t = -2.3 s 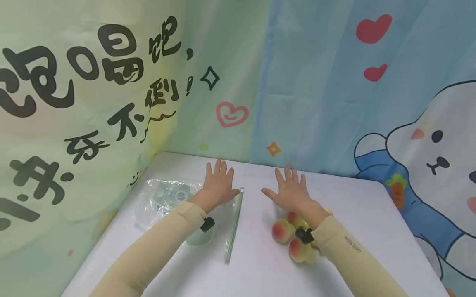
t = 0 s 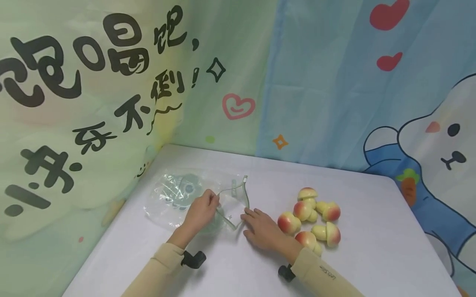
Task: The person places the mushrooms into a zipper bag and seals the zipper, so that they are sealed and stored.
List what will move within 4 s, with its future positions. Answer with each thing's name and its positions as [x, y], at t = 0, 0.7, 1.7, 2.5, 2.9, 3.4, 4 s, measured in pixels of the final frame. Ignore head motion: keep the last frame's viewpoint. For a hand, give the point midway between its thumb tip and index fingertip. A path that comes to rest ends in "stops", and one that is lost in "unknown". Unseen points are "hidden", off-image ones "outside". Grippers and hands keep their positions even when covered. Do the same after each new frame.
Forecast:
red-capped yellow toy mushroom: [289, 223] [289, 223] [283, 223] [258, 211] [244, 209] [238, 206] [234, 201]
right hand: [249, 221] [247, 218] [285, 219] [259, 207] [247, 205] [242, 202] [241, 199]

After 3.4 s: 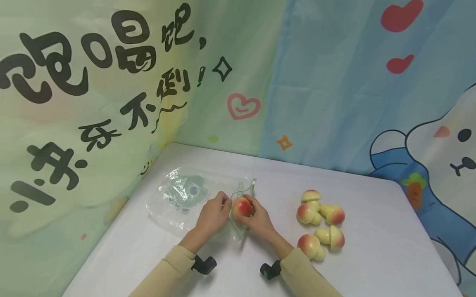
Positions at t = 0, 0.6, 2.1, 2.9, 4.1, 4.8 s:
red-capped yellow toy mushroom: [242, 207] [238, 202] [228, 191] stops
red-capped yellow toy mushroom: [311, 247] [311, 247] [309, 247] [307, 247] [265, 216] [255, 210]
right hand: [246, 203] [245, 200] [310, 234] [308, 240] [270, 211] [258, 206]

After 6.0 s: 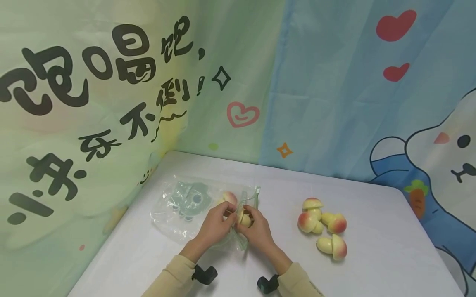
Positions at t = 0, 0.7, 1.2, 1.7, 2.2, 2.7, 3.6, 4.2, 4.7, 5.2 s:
red-capped yellow toy mushroom: [245, 218] [208, 213] stops
red-capped yellow toy mushroom: [334, 247] [334, 247] [334, 247] [331, 246] [328, 247] [306, 242] [259, 227] [248, 221] [240, 216] [237, 214]
right hand: [246, 213] [283, 218] [336, 223] [340, 237] [336, 241] [314, 238] [272, 224] [260, 218] [251, 215] [248, 216]

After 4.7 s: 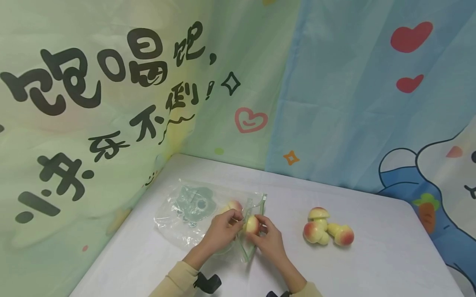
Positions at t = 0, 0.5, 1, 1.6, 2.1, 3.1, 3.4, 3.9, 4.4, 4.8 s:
red-capped yellow toy mushroom: [315, 233] [315, 233] [315, 233] [315, 234] [310, 235] [282, 240] [272, 235] [260, 231] [254, 228] [252, 228]
right hand: [256, 222] [254, 223] [283, 219] [319, 228] [314, 231] [285, 232] [273, 228] [262, 225] [255, 222] [251, 221]

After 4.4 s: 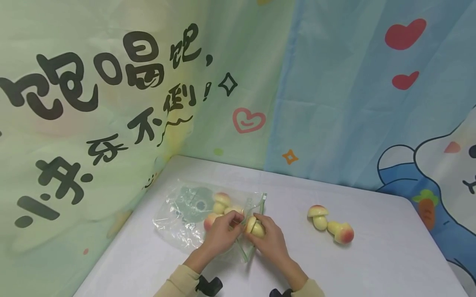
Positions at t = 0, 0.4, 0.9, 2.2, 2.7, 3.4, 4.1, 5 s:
red-capped yellow toy mushroom: [341, 232] [341, 232] [341, 232] [341, 232] [341, 232] [342, 232] [317, 236] [275, 233]
right hand: [256, 221] [252, 221] [250, 222] [324, 208] [340, 219] [346, 227] [322, 229] [281, 229]

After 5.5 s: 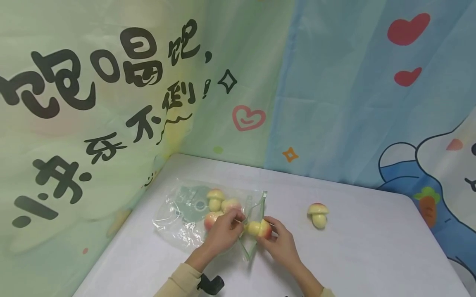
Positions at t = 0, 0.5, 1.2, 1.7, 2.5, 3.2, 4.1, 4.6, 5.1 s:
red-capped yellow toy mushroom: [260, 229] [253, 224] [249, 224] [246, 225] [246, 225] [246, 225] [246, 225] [246, 225] hidden
red-capped yellow toy mushroom: [318, 214] [318, 214] [318, 214] [318, 214] [318, 215] [314, 216] [279, 224] [266, 223] [255, 225]
right hand: [266, 225] [255, 221] [252, 220] [287, 201] [322, 200] [315, 209] [281, 217] [271, 218] [259, 220]

